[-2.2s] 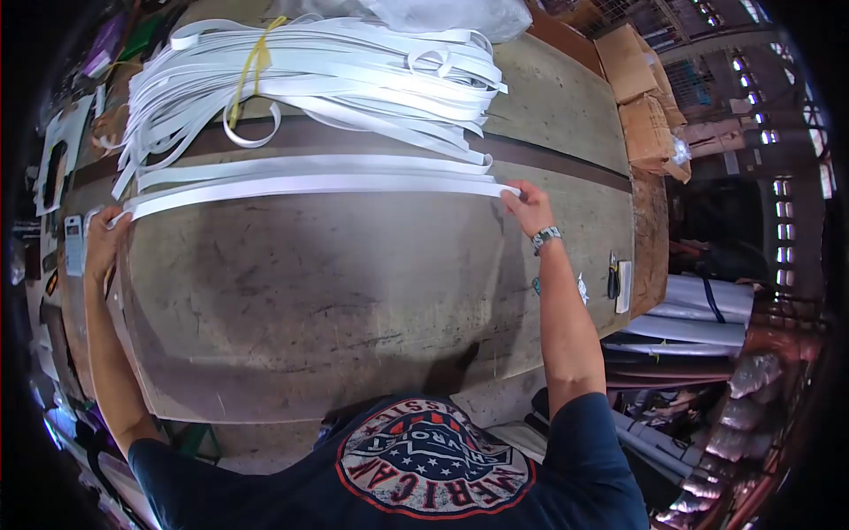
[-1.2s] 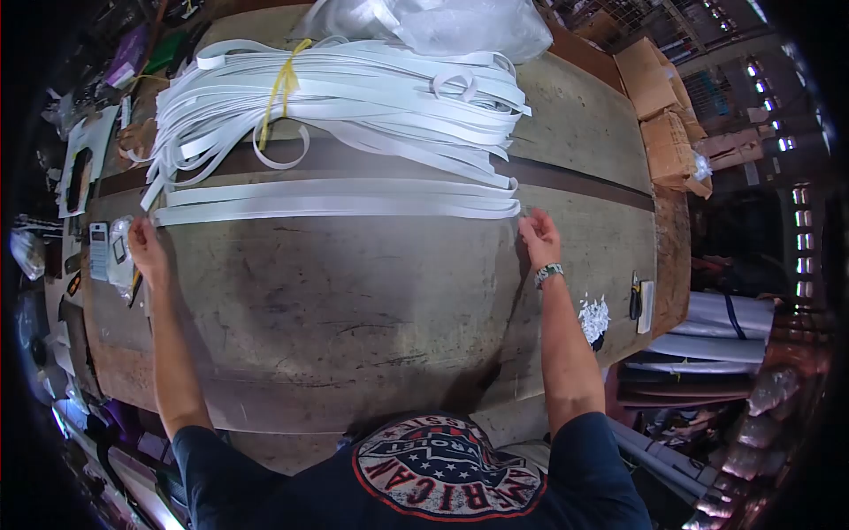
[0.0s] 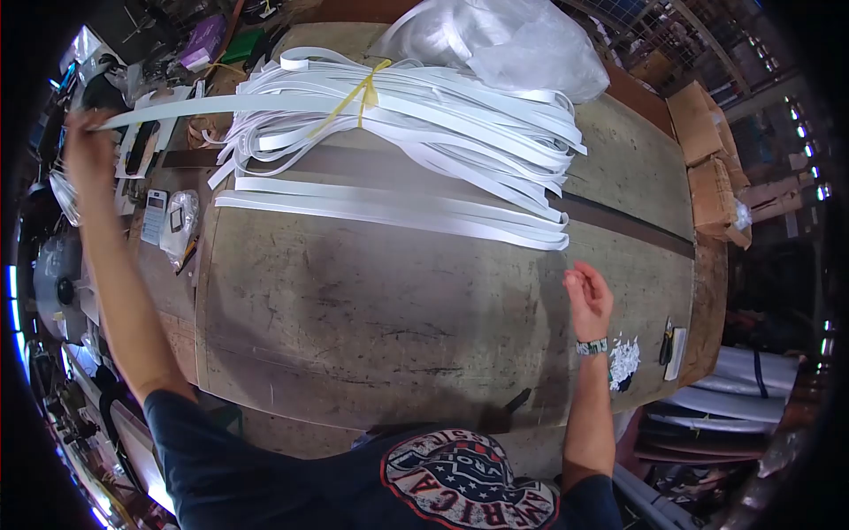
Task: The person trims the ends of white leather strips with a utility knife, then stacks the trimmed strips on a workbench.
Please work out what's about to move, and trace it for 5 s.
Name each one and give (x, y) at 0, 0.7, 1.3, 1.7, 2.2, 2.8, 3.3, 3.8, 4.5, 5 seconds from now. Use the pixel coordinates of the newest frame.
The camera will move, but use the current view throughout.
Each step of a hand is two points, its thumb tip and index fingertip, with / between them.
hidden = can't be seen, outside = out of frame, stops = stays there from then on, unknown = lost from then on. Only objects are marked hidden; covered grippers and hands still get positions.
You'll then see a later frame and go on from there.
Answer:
white leather strip: (245, 102) outside (385, 382) (406, 310) (416, 314) (419, 302) (472, 331) (490, 335) (490, 330) (502, 330)
small dark pointed template: (517, 401) (517, 401) (517, 401) (517, 401) (517, 401) (517, 401) (541, 370) (564, 335) (571, 331) (575, 332)
left hand: (85, 119)/(84, 121) outside (125, 328)/(125, 310) (226, 272)/(215, 264) (235, 282)/(222, 278) (249, 296)/(221, 291) (523, 405)/(523, 391) (558, 341)/(562, 329) (566, 340)/(570, 331) (566, 339)/(574, 333)
right hand: (568, 279)/(574, 263) outside (562, 406)/(557, 398) (554, 327)/(564, 322) (542, 347)/(554, 325) (543, 351)/(556, 325) (554, 355)/(567, 325) (564, 357)/(575, 328) (570, 357)/(579, 335) (569, 359)/(580, 337)

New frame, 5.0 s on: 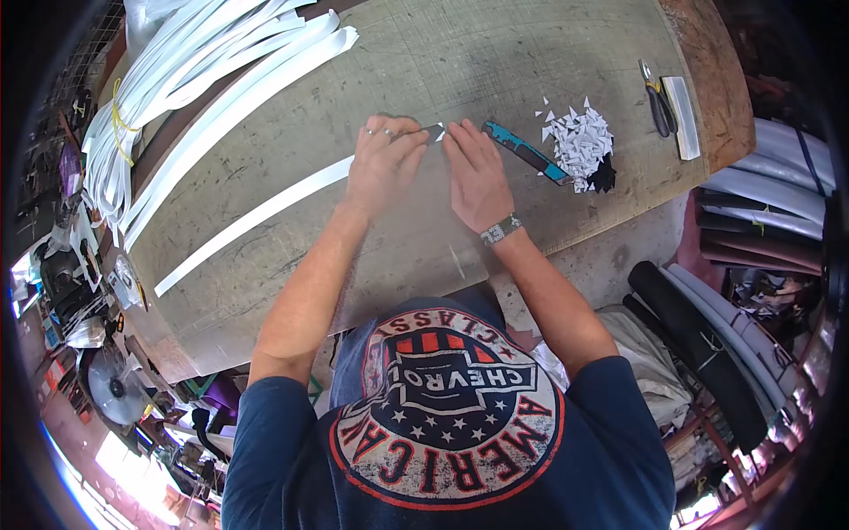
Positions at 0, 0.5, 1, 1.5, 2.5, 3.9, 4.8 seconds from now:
teal utility knife: (525, 151) (525, 151) (525, 151) (525, 151) (525, 151) (525, 151) (551, 146)
left hand: (420, 149)/(423, 135) (418, 147)/(422, 137) (419, 147)/(422, 135) (419, 147)/(421, 137) (418, 149)/(421, 137) (417, 148)/(425, 136) (433, 159)/(431, 132)

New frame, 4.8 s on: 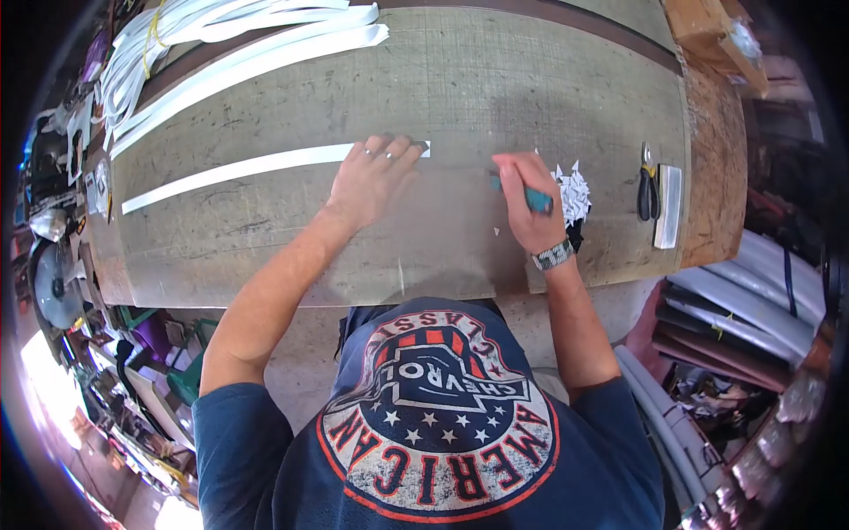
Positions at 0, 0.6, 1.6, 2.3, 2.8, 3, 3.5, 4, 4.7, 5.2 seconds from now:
white leather strip: (272, 162) (273, 162) (274, 162) (135, 201) (296, 168) (289, 167) (271, 170) hidden hidden (213, 177)
small dark pointed template: (418, 147) (419, 151) (421, 149) (423, 151) (425, 152) (425, 151) (427, 151) (426, 152) (427, 151) (363, 196)
teal utility knife: (523, 193) (471, 174) (469, 177) (422, 220) (404, 200) (401, 200) (403, 198) (412, 187) (391, 200) (504, 289)
left hand: (411, 173)/(418, 147) (414, 178)/(422, 147) (418, 179)/(423, 145) (394, 153)/(422, 147) (400, 152)/(424, 145) (400, 153)/(423, 146) (399, 148)/(424, 144) (398, 147)/(422, 143) (398, 150)/(423, 144) (366, 180)/(387, 140)
right hand: (506, 166)/(507, 174) (451, 162)/(445, 151) (451, 165)/(447, 154) (428, 192)/(421, 183) (414, 179)/(418, 171) (413, 178)/(416, 171) (411, 172)/(415, 169) (418, 162)/(420, 159) (407, 172)/(408, 170) (517, 269)/(506, 248)

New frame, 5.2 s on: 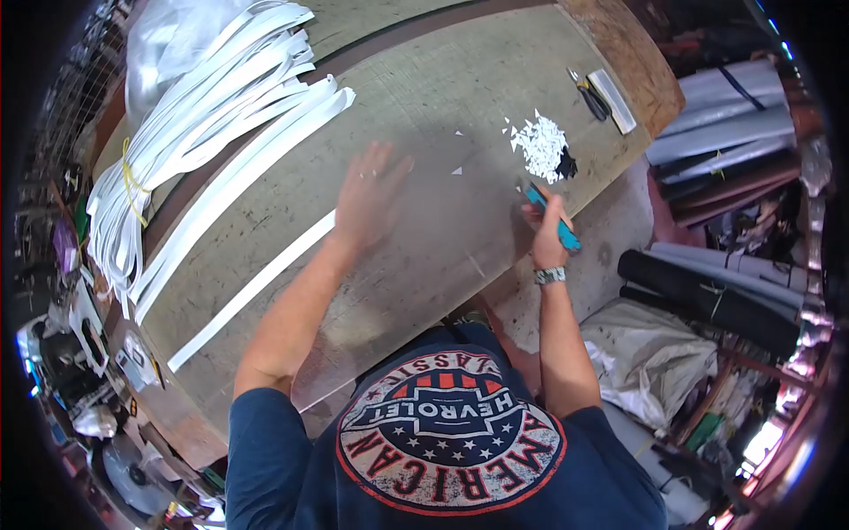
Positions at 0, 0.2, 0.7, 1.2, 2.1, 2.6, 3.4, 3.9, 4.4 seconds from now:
white leather strip: (272, 270) (294, 252) (294, 252) (294, 252) (296, 247) (226, 217) (234, 227) (253, 217) (253, 217)
stack of trimmed white strips: (225, 180) (225, 180) (225, 180) (225, 180) (225, 180) (225, 180) (225, 180) (225, 180) (235, 205)
small dark pointed template: (412, 219) (402, 244) stops
teal utility knife: (552, 217) (614, 221) (627, 160) (492, 193) (512, 164) stops
left hand: (411, 201)/(412, 162) (475, 216)/(459, 172) (543, 141)/(524, 108) (413, 212)/(394, 192) (278, 276)/(275, 274) (149, 324)/(149, 328) (143, 322)/(136, 323) (139, 329)/(136, 325) (167, 232)/(160, 227)
right hand: (552, 196)/(533, 192) (618, 191)/(600, 187) (625, 163)/(629, 162) (509, 199)/(498, 183) (425, 150)/(430, 149) (357, 110)/(361, 106) (369, 112)/(379, 82) (364, 110)/(376, 82) (331, 82)/(317, 75)

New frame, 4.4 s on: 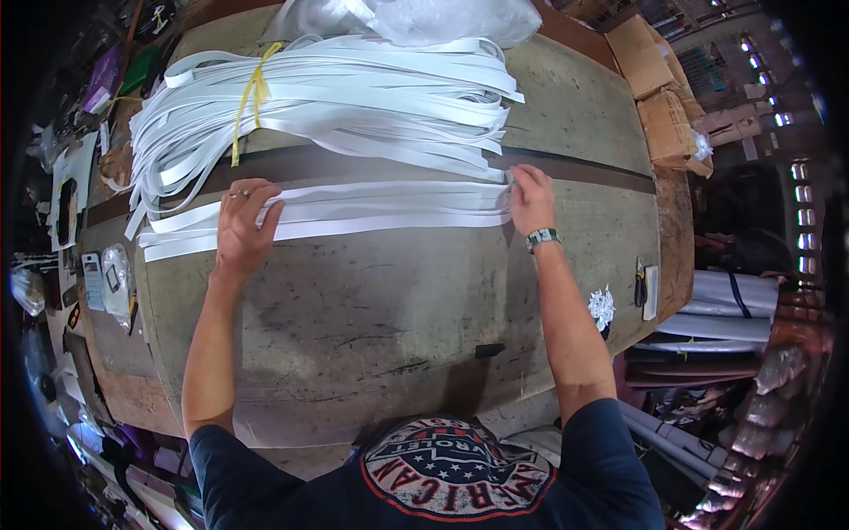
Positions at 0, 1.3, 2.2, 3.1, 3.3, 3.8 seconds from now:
white leather strip: (332, 227) (332, 227) (366, 228) (316, 231) stops
stack of trimmed white strips: (332, 208) (348, 210) (399, 206) (323, 206) (313, 208) (304, 220)
left hand: (274, 204)/(271, 192) (489, 224)/(488, 200) (500, 202)/(504, 189) (248, 225)/(236, 199) (206, 242)/(193, 219) (181, 234)/(178, 220)
right hand: (517, 186)/(511, 171) (509, 191)/(511, 185) (547, 197)/(549, 176) (486, 201)/(482, 182) stops

